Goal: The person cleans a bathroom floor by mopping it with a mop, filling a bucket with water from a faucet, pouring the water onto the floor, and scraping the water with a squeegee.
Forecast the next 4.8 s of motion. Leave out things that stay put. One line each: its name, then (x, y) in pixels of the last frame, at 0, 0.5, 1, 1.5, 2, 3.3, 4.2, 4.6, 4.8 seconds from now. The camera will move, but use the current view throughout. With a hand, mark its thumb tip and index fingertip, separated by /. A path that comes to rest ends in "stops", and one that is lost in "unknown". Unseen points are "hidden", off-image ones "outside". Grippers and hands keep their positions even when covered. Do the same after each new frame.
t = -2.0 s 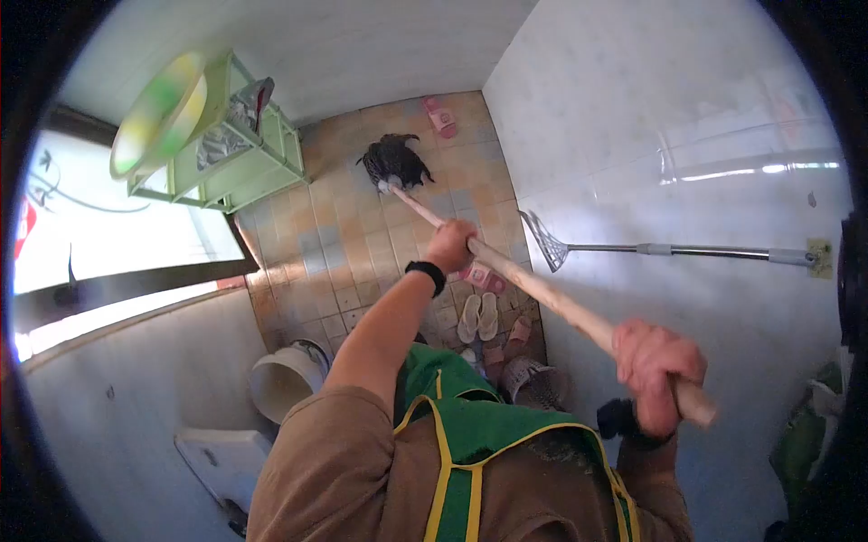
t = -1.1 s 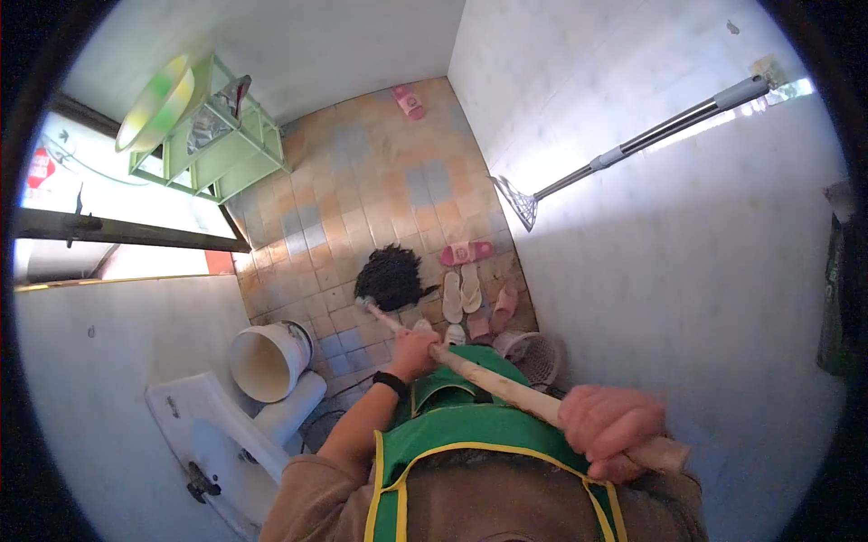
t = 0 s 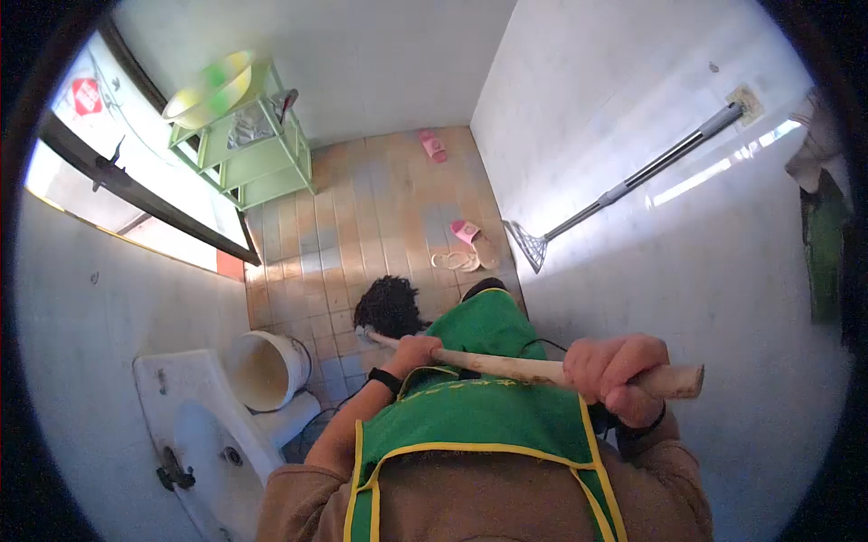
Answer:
wooden-handled black string mop: (429, 352) (447, 353) (535, 285) (557, 286) (514, 358) (579, 377) (437, 458) (462, 445) (458, 423)
left hand: (436, 358)/(434, 352) (453, 361)/(447, 353) (552, 294)/(548, 290) (564, 307)/(570, 302) (537, 378)/(539, 371) (594, 400)/(596, 397) (443, 464)/(434, 460) (472, 456)/(460, 453) (465, 440)/(455, 436)
right hand: (613, 400)/(615, 389) (685, 391)/(675, 388) (768, 360)/(761, 358) (696, 367)/(696, 365) (719, 425)/(713, 426) (703, 498)/(701, 494) (597, 459)/(593, 463) (737, 499)/(704, 473) (675, 486)/(651, 456)

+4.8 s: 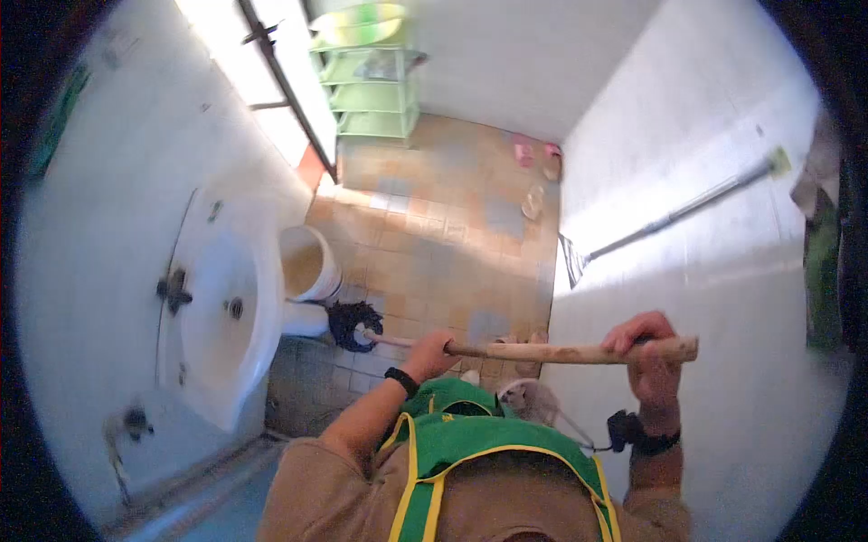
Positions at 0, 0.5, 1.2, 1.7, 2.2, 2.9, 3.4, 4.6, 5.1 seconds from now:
wooden-handled black string mop: (458, 348) (489, 336) (559, 333) (382, 358) stops
white bucket with dark label: (308, 263) (308, 263) (308, 263) (308, 263) (308, 263) (298, 330) (294, 394) (217, 494) (217, 494)
left hand: (461, 355)/(453, 349) (351, 439)/(353, 445) (341, 452)/(344, 453) (298, 452)/(302, 455) (317, 456)/(321, 460) (343, 431)/(350, 436) (356, 512)/(361, 512) unknown
right hand: (659, 348)/(635, 337) (643, 278)/(637, 285) (744, 277)/(739, 270) (620, 320)/(619, 324) (348, 284)/(353, 287) (351, 283)/(355, 281) (362, 353)/(365, 349) unknown

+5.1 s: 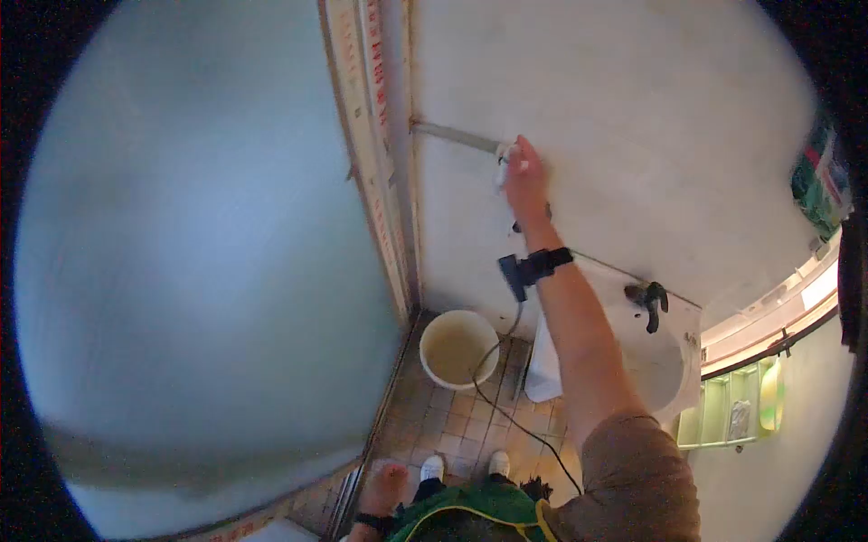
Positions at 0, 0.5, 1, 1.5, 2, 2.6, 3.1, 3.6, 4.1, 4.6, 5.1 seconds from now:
white bucket with dark label: (458, 350) (458, 350) (458, 350) (458, 350) (458, 350) (458, 350) (450, 350) (434, 352) stops
left hand: (406, 478)/(403, 476) (385, 373)/(391, 373) (469, 239)/(473, 236) (477, 225)/(475, 227) (467, 242)/(469, 240) (422, 356)/(419, 347) (381, 508)/(381, 504) (399, 517)/(395, 516) (333, 527)/(335, 529) (334, 533)/(336, 535) outside/(380, 541)
right hand: (506, 154)/(521, 141) (512, 225)/(503, 224) (476, 225)/(466, 223) (449, 236)/(447, 243) (476, 239)/(459, 240) (465, 347)/(464, 351) (463, 381)/(463, 382) (440, 400)/(439, 405) (492, 398)/(491, 392) (494, 430)/(496, 427) (603, 483)/(603, 484)

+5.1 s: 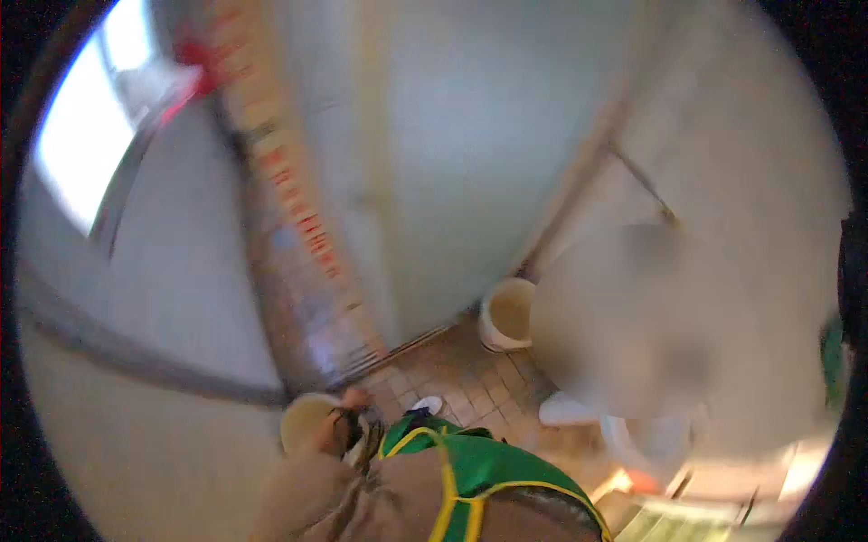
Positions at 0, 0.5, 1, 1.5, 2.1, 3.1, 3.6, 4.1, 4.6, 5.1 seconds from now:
wooden-handled black string mop: outside outside outside outside outside (624, 538) (616, 524) outside outside outside
left hand: (369, 395)/(369, 395) (416, 351)/(414, 349) (545, 394)/(541, 391) (538, 492)/(536, 486) outside (604, 531)/(605, 530) (592, 510)/(595, 512) (529, 521)/(531, 522) outside outside
right hand: (578, 469)/(576, 472) outside outside unknown

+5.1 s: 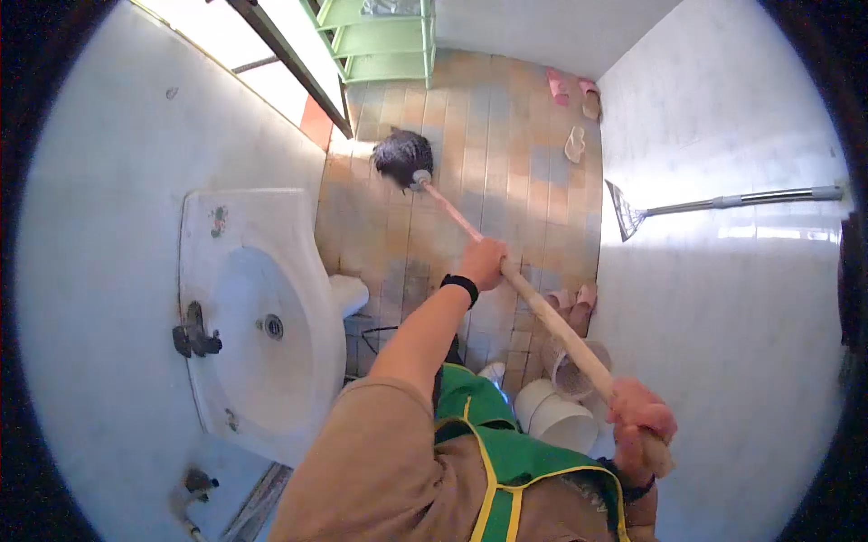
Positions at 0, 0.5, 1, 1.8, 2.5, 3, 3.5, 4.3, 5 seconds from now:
wooden-handled black string mop: (499, 262) (502, 428) (519, 493) (652, 405) (550, 471) (597, 527) (458, 362) (443, 280) (490, 246)
left hand: (500, 266)/(499, 261) (511, 407)/(508, 400) (501, 468)/(497, 460) (642, 393)/(645, 385) (527, 449)/(524, 442) (555, 499)/(551, 491) (502, 368)/(495, 368) (482, 284)/(477, 280) (526, 264)/(521, 260)
right hand: (625, 424)/(628, 418) outside/(643, 538) (676, 522)/(669, 514) outside (669, 529)/(664, 521) outside/(719, 541) (744, 526)/(750, 516) (808, 411)/(816, 405) (810, 405)/(817, 400)

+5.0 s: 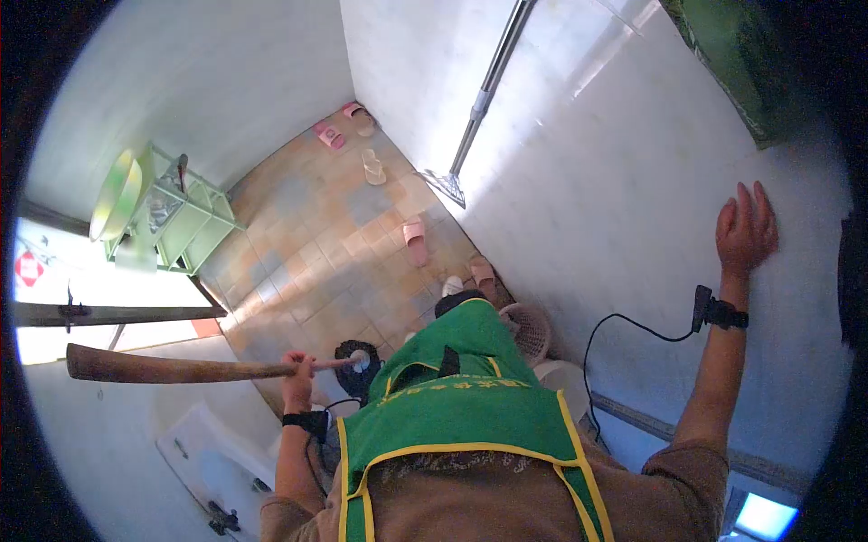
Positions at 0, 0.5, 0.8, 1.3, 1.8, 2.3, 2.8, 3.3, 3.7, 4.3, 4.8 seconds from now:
wooden-handled black string mop: (274, 370) (273, 348) (288, 323) (297, 313) (399, 312) (513, 344) (586, 371) (528, 369) (484, 350) (433, 318) (460, 309)
pink perforated waste basket: (525, 332) (525, 332) (525, 332) (525, 332) (525, 332) (525, 332) (525, 332) (525, 332) (520, 335) (450, 285) (260, 349)
left hand: (309, 358)/(305, 357) (307, 341)/(304, 339) (325, 322)/(321, 323) (329, 314)/(328, 316) (363, 256)/(357, 280) (506, 321)/(499, 332) (569, 368)/(567, 364) (523, 343)/(528, 339) (495, 324)/(488, 320) (403, 300)/(405, 299) (274, 371)/(277, 368)
right hand: (739, 197)/(744, 183) (739, 197)/(744, 180) (736, 194)/(741, 179) (734, 196)/(741, 182) (699, 249)/(709, 236) (561, 404)/(561, 398) (668, 385)/(669, 362) (655, 452)/(650, 450) (586, 391)/(579, 392) (489, 307)/(484, 315) (580, 196)/(574, 211)

